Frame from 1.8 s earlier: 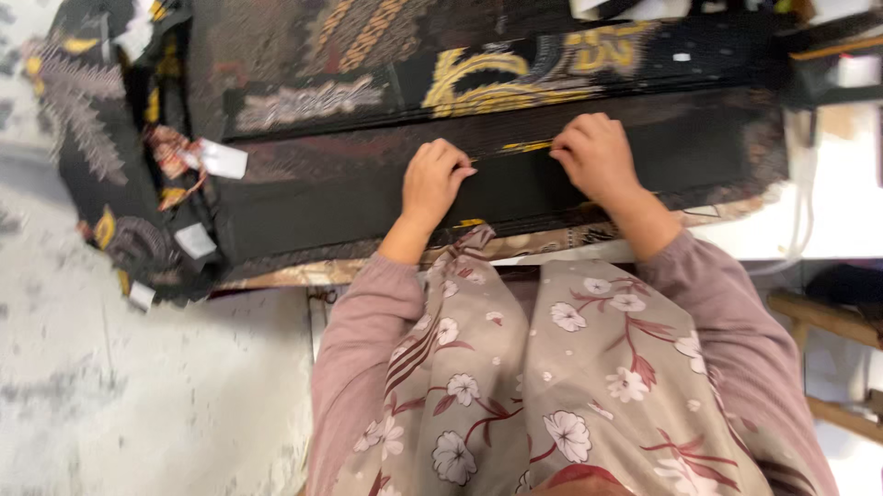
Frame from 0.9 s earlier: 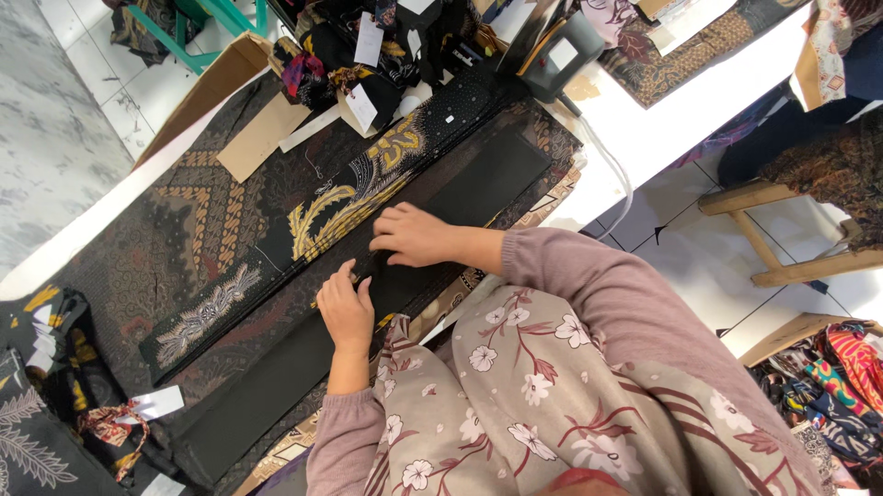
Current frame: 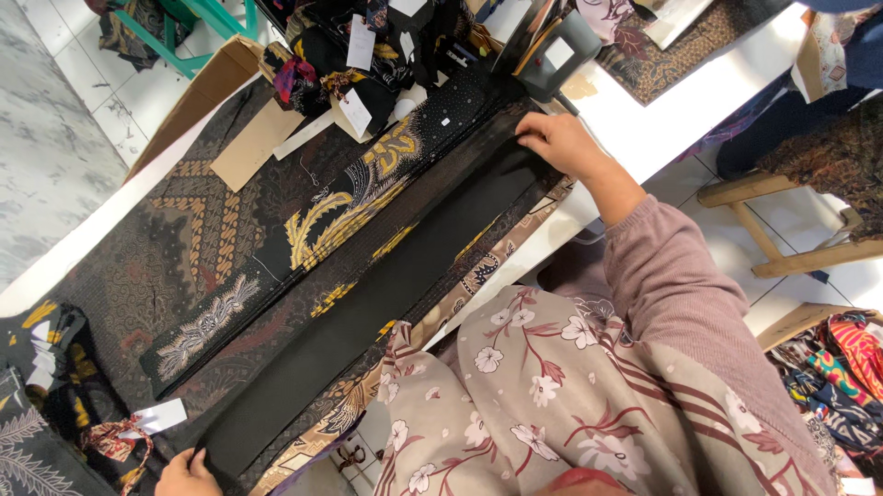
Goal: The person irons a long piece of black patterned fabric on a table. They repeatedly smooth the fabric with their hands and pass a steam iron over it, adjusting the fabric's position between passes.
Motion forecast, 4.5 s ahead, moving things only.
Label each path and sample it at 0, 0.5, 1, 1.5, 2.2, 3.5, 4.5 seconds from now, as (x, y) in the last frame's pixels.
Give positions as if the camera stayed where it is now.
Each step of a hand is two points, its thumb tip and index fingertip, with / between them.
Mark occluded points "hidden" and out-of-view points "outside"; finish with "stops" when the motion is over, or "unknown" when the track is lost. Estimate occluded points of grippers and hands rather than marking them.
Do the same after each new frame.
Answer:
long black patterned fabric strip: (379, 287) (384, 282) (382, 283) (369, 302) (358, 294) (352, 297) (349, 295)
left hand: (201, 440)/(191, 444) (227, 413)/(214, 423) (218, 428)/(209, 424) (409, 247)/(399, 230) (422, 232)/(420, 220) (438, 208)/(439, 177) (467, 189)/(484, 149)
right hand: (523, 141)/(521, 132) (520, 136)/(520, 133) (515, 136)/(515, 135) (512, 155)/(511, 149) (627, 6)/(655, 3) (484, 154)/(480, 150) (523, 148)/(501, 131)

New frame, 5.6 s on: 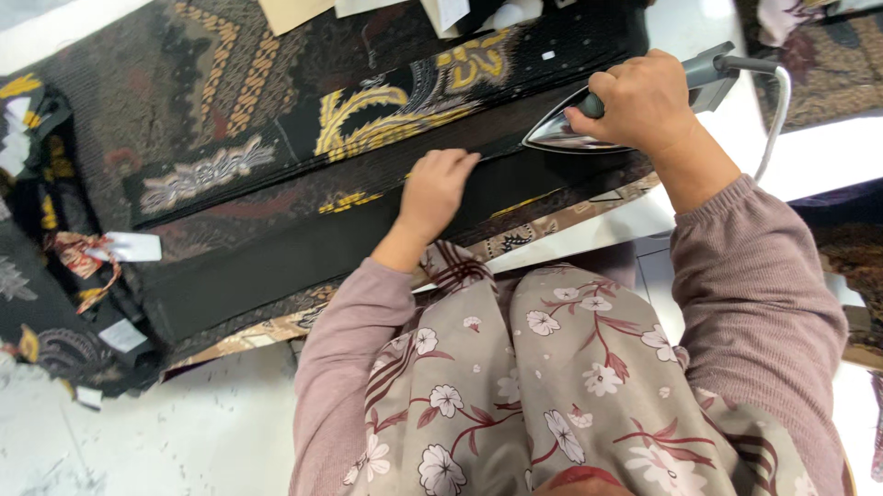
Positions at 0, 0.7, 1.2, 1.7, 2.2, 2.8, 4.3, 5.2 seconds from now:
grey steam iron: (628, 107) (545, 131) (495, 152) (426, 181) (368, 207) (293, 239) (180, 289) (259, 277)
left hand: (464, 177)/(474, 157) (425, 203)/(433, 181) (311, 249)/(312, 224) (298, 260)/(295, 234) (271, 273)/(267, 249) (232, 297)/(226, 278) (164, 346)/(144, 335) (197, 357)/(141, 378)
right hand: (574, 113)/(613, 103) (498, 141)/(536, 132) (473, 177)/(494, 140) (416, 206)/(431, 168) (360, 232)/(370, 193) (293, 257)/(297, 219) (196, 306)/(190, 269) (267, 290)/(274, 248)

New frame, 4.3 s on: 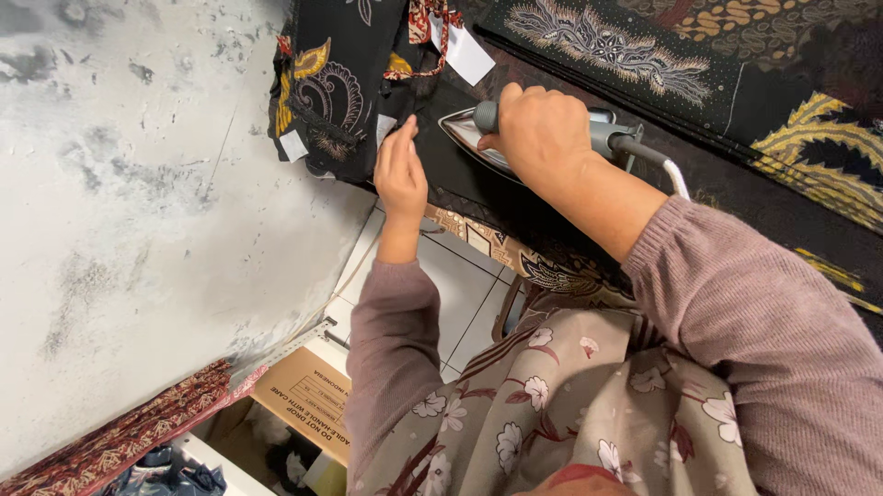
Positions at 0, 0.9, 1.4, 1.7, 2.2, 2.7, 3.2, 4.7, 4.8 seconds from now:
grey steam iron: (531, 141) (634, 224) outside outside outside stops
long black patterned fabric strip: (717, 255) (717, 255) (717, 255) (717, 255) (717, 255) (717, 255) (717, 255) (748, 330) (756, 352)
left hand: (407, 143)/(410, 120) (479, 213)/(442, 193) (683, 263)/(707, 236) (726, 310)/(770, 282) (763, 352)/(779, 335) (715, 337)/(724, 332) (729, 347)/(743, 336) (459, 177)/(468, 171) (446, 178)/(456, 172)
right hand: (481, 147)/(520, 114) (565, 207)/(613, 181) outside outside (810, 392)/(830, 381) (777, 387)/(773, 375) (757, 370)/(760, 358) outside outside

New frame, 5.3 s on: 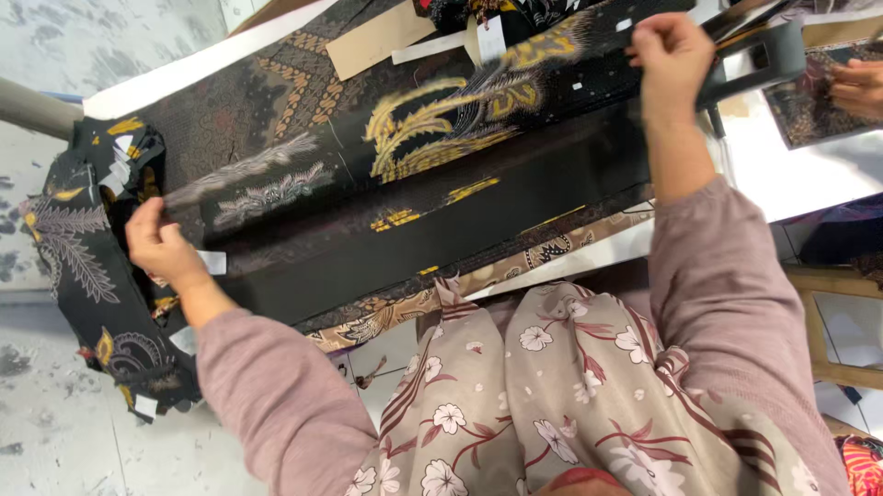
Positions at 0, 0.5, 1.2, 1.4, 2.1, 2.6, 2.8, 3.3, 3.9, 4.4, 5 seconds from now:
long black patterned fabric strip: (400, 124) (413, 144) (417, 133) stops
long black patterned fabric strip: (428, 242) (428, 242) (409, 236) (411, 241) (410, 235) (407, 238) (414, 240) (405, 243) (404, 246) (410, 242) (410, 231)
left hand: (167, 225)/(157, 197) (208, 231)/(191, 218) (470, 193)/(460, 190) (473, 198)/(459, 187) (468, 195)/(467, 190) (465, 202)/(457, 200) (393, 240)/(375, 228) (257, 266)/(237, 263) (361, 225)/(352, 210) (514, 174)/(522, 160) (519, 179)/(531, 158)
right hand: (643, 30)/(643, 28) (618, 83)/(615, 73) (561, 156)/(555, 143) (557, 155)/(552, 150) (504, 192)/(489, 185) (485, 197)/(486, 191) (526, 170)/(532, 158) (604, 122)/(604, 115) (596, 126)/(594, 120) (605, 129)/(603, 124) (615, 128)/(610, 122)

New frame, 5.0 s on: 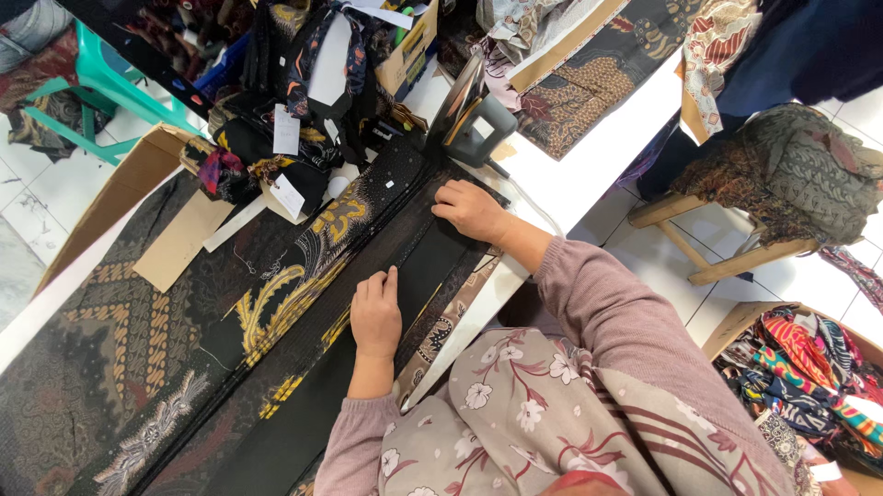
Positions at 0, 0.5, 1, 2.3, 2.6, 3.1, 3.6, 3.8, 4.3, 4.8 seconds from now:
grey steam iron: (473, 120) (473, 120) (473, 120) (473, 120) (473, 120) (473, 120) (466, 164) (492, 190) (406, 250) (381, 279)
long black patterned fabric strip: (312, 393) (331, 385) (327, 387) (314, 390) (313, 387) (320, 381) (328, 378) (327, 382) (321, 385) (323, 388)
left hand: (391, 290)/(391, 269) (400, 293)/(398, 269) (396, 286)/(397, 265) (410, 261)/(423, 218) (413, 255)/(425, 215) (416, 257)/(430, 216) (418, 265)/(436, 222) (415, 267)/(432, 224) (353, 330)/(350, 311) (331, 368)/(330, 347)
right hand: (444, 215)/(437, 213) (456, 219)/(445, 217) (459, 219)/(446, 214) (449, 229)/(437, 210) (445, 244)/(430, 212) (492, 193)/(527, 159) (461, 150)/(489, 132) (460, 189)/(483, 171) (393, 253)/(409, 230) (383, 273)/(402, 249)

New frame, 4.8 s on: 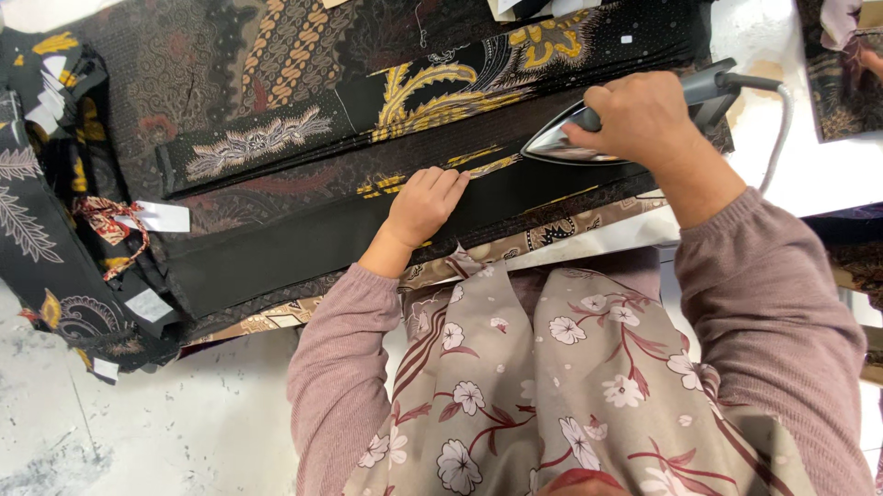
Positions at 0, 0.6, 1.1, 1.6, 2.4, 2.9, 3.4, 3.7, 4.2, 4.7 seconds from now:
grey steam iron: (621, 124) (548, 137) (442, 177) (412, 183) (330, 214) (290, 232) (265, 248) (245, 253) (268, 232) (585, 128)
long black patterned fabric strip: (435, 207) (416, 213) (415, 223) (415, 224) (413, 220) (404, 212) (433, 208) stops
left hand: (455, 192)/(466, 172) (347, 225)/(354, 205) (336, 232)/(342, 211) (301, 248)/(306, 225) (240, 276)/(239, 256) (212, 296)/(207, 281) (205, 311)/(200, 293) (199, 322)/(191, 292) (203, 300)/(200, 272) (261, 233)/(255, 214)
right hand: (564, 128)/(604, 112) (527, 165)/(554, 122) (425, 202)/(446, 165) (401, 209)/(415, 171) (323, 240)/(331, 200) (284, 254)/(287, 214) (255, 272)/(253, 234) (227, 283)/(227, 249) (240, 266)/(237, 234) (530, 160)/(556, 122)

